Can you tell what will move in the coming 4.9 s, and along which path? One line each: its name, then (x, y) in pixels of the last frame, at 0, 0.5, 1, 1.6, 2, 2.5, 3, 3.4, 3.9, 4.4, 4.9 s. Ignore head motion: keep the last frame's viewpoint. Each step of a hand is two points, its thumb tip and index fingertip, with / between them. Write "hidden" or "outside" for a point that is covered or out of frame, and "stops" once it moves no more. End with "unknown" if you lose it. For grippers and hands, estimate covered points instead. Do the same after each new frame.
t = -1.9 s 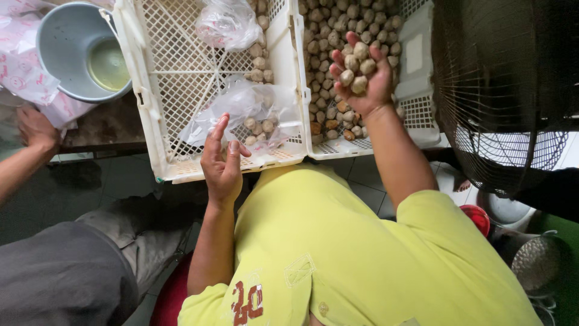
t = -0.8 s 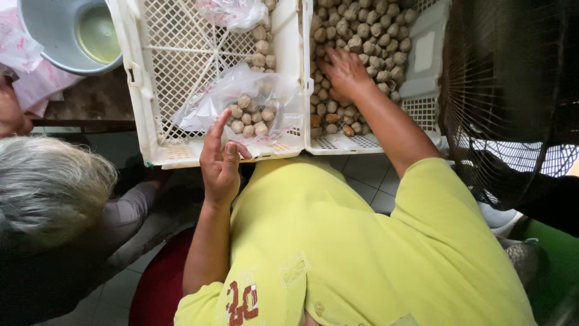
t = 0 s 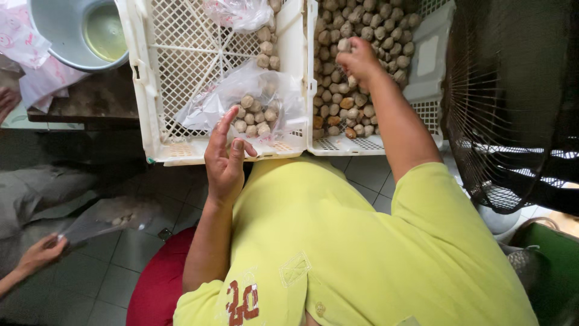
clear plastic bag of meatballs: (244, 106) (243, 104) (230, 109) (239, 103) (245, 102) (246, 105) (239, 106) (246, 105) (252, 100) stops
handful of meatballs: (346, 49) (358, 59) (359, 63) (360, 68) (359, 70) (357, 73) (271, 127) hidden hidden hidden hidden
handful of meatballs: hidden hidden hidden hidden hidden hidden hidden hidden hidden (335, 44) (368, 71)
left hand: (240, 139)/(232, 111) (240, 136)/(233, 108) (248, 135)/(239, 107) (239, 133)/(234, 106) (244, 132)/(239, 106) (242, 131)/(238, 104) (235, 146)/(221, 100) (210, 154)/(204, 109) (217, 153)/(206, 113) (220, 155)/(207, 115) (226, 144)/(217, 105)
right hand: (338, 56)/(338, 45) (344, 53)/(346, 43) (321, 77)/(321, 48) (355, 55)/(356, 48) (344, 61)/(334, 49) (364, 53)/(351, 49) (293, 86)/(260, 109) (335, 62)/(334, 59) (326, 62)/(313, 32) (326, 47)/(324, 34) (390, 59)/(369, 43)

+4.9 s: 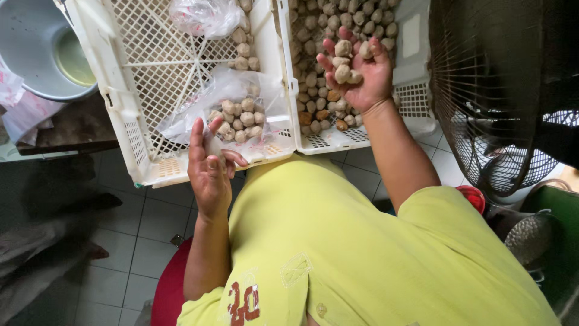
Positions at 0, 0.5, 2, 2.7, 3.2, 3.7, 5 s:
clear plastic bag of meatballs: (228, 112) (216, 118) (227, 114) (219, 122) (204, 130) (210, 123) (225, 110)
handful of meatballs: (348, 62) (276, 123) hidden hidden hidden hidden hidden
handful of meatballs: hidden hidden (300, 44) (330, 42) (300, 105) (239, 131) hidden
left hand: (210, 160)/(197, 120) (220, 160)/(206, 116) (209, 174)/(194, 134) (226, 155)/(208, 117) (209, 155)/(200, 109) (188, 169)/(200, 116) (186, 170)/(190, 125)
right hand: (369, 47)/(346, 33) (281, 95)/(257, 106) (292, 58)/(287, 41) (329, 39)/(323, 24) (328, 81)/(297, 85) (246, 111)/(223, 121) (307, 12)/outside

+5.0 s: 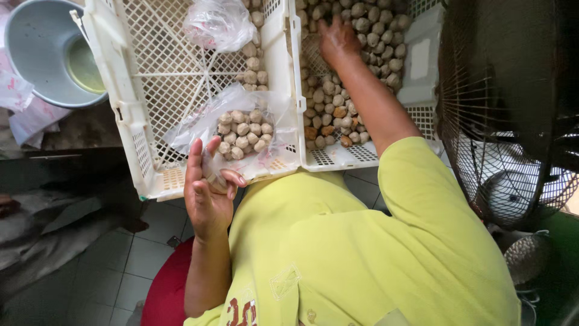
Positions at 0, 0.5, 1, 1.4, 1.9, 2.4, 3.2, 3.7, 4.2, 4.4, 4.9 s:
clear plastic bag of meatballs: (233, 127) (234, 133) (233, 132) (232, 130) (231, 130) (232, 130) (230, 132) (232, 134) (228, 140) (229, 140) (226, 134)
handful of meatballs: hidden (353, 51) (341, 91) (237, 141) hidden hidden hidden hidden hidden hidden hidden
handful of meatballs: hidden hidden hidden hidden hidden hidden (351, 66) (352, 70) (353, 75) (316, 127) (239, 152)
left hand: (192, 187)/(197, 140) (192, 183)/(199, 136) (198, 179)/(204, 133) (206, 185)/(213, 134) (181, 193)/(190, 141) (184, 193)/(192, 143) (188, 192)/(195, 143) (194, 191)/(200, 143) (196, 187)/(203, 138) (202, 182)/(210, 134) (195, 188)/(207, 138)
right hand: (318, 29)/(315, 11) (355, 37)/(347, 19) (365, 67)/(337, 70) (242, 150)/(229, 146) (317, 97)/(306, 59) (293, 76)/(292, 54) (359, 41)/(349, 50) (337, 63)/(334, 54) (360, 55)/(349, 54) (345, 104)/(313, 101) (245, 153)/(239, 138)

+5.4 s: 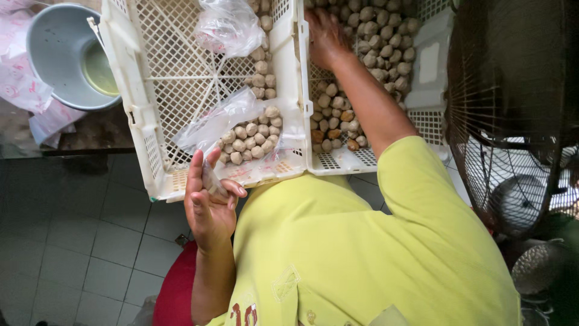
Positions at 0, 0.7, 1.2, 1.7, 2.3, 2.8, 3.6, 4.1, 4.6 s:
clear plastic bag of meatballs: (240, 131) (240, 135) (241, 134) (241, 138) (239, 136) (234, 138) (228, 138) (241, 138) (241, 140)
handful of meatballs: hidden hidden (357, 45) (353, 45) (355, 56) (335, 31) (249, 148) hidden hidden
left hand: (190, 199)/(199, 151) (197, 198)/(205, 152) (198, 195)/(207, 150) (198, 194)/(208, 147) (197, 194)/(207, 148) (205, 194)/(204, 144) (205, 190)/(221, 132) (187, 196)/(204, 139) (196, 200)/(206, 144)
right hand: (311, 44)/(305, 3) (312, 48)/(303, 23) (348, 47)/(349, 35) (342, 46)/(342, 37) (349, 31)/(348, 27) (325, 28)/(327, 18) (248, 129)/(230, 134) (328, 103)/(320, 77) (310, 84)/(304, 64)

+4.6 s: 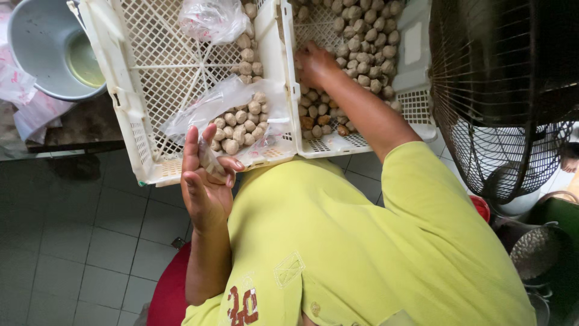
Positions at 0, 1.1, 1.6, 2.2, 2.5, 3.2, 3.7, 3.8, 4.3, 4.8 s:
clear plastic bag of meatballs: (228, 120) (227, 119) (232, 132) (232, 124) (229, 124) (229, 125) (225, 130) (225, 129) (225, 124) (207, 128)
handful of meatballs: hidden hidden hidden hidden hidden hidden (324, 49) (334, 45) (339, 76) (237, 149)
left hand: (184, 179)/(194, 128) (196, 168)/(210, 117) (128, 182)/(157, 128) (184, 194)/(193, 145) (188, 200)/(193, 149) (192, 200)/(198, 152) (191, 198)/(199, 149) (190, 196)/(198, 147) (196, 177)/(205, 130) (178, 199)/(207, 138)
right hand: (298, 72)/(291, 52) (244, 122)/(232, 128) (285, 159)/(278, 132) (322, 73)/(330, 44) (326, 52)/(324, 34) (306, 76)/(298, 43) (320, 58)/(317, 42) (328, 41)/(326, 27) (359, 59)/(339, 47) (243, 123)/(218, 132)

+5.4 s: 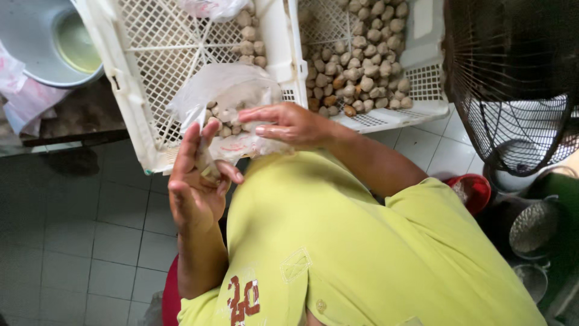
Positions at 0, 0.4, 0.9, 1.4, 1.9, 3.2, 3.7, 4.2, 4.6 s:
clear plastic bag of meatballs: (228, 110) (235, 106) (236, 105) (236, 107) (230, 109) (238, 102) (238, 99) (237, 104) (238, 108)
handful of meatballs: hidden hidden hidden (352, 46) (354, 77) hidden hidden hidden hidden
left hand: (168, 189)/(195, 126) (166, 187)/(191, 128) (180, 187)/(199, 128) (197, 172)/(212, 118) (199, 168)/(217, 115) (173, 187)/(197, 130) (171, 182)/(193, 127) (176, 185)/(197, 128) (184, 180)/(201, 125)
right hand: (263, 120)/(252, 110) (314, 87)/(301, 62) (299, 55)/(295, 36) (369, 22)/(347, 23) (374, 55)/(345, 47) outside (327, 25)/(322, 4) (325, 37)/(312, 10) (324, 8)/(326, 2)

